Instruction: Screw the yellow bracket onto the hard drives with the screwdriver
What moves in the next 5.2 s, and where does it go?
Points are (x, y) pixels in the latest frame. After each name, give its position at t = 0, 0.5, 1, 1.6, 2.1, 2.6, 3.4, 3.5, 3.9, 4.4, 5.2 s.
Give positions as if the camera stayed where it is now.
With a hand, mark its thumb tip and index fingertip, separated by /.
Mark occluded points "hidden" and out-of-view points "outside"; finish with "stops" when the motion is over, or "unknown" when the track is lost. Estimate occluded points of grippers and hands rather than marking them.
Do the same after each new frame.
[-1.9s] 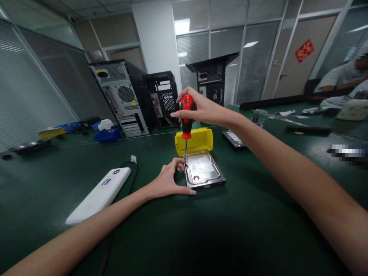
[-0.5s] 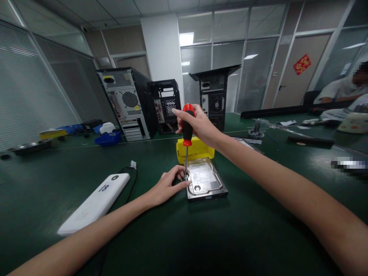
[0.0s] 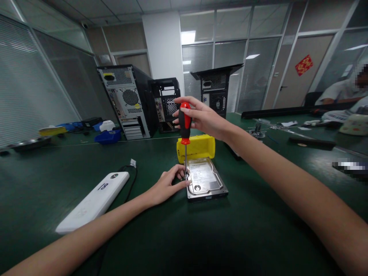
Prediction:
left hand: (191, 181)/(189, 173) (191, 180)/(189, 172) (190, 181)/(189, 172) (190, 180)/(189, 172) (191, 180)/(189, 172) (190, 180)/(189, 172) (190, 181)/(188, 172) (190, 180)/(188, 172) (191, 184)/(188, 172) (193, 201)/(189, 172) (194, 202)/(190, 172)
right hand: (182, 111)/(176, 104) (183, 109)/(175, 101) (178, 113)/(173, 102) (176, 116)/(168, 111) (184, 119)/(182, 111) (178, 115)/(178, 113) (178, 116)/(174, 112) (176, 117)/(175, 114) (181, 118)/(171, 106) (177, 116)/(172, 103) (173, 113)/(176, 106)

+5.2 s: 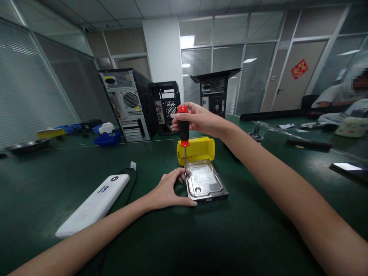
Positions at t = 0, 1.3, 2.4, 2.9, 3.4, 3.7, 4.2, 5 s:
right hand: (175, 117)/(177, 110) (175, 116)/(177, 111) (177, 116)/(181, 111) (173, 112)/(181, 114) (176, 105)/(180, 114) (175, 105)/(179, 116) (174, 108)/(178, 115) (174, 113)/(177, 116)

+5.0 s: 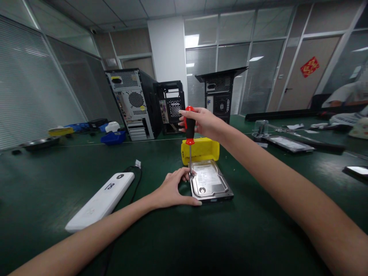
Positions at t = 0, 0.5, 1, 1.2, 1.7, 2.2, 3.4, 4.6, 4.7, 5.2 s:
right hand: (180, 112)/(183, 116) (178, 117)/(181, 117) (177, 114)/(181, 116) (183, 112)/(183, 114) (180, 111)/(180, 113) (178, 112)/(182, 113) (187, 112)/(180, 109) (186, 112)/(182, 114) (184, 113)/(181, 114) (182, 120)/(179, 116)

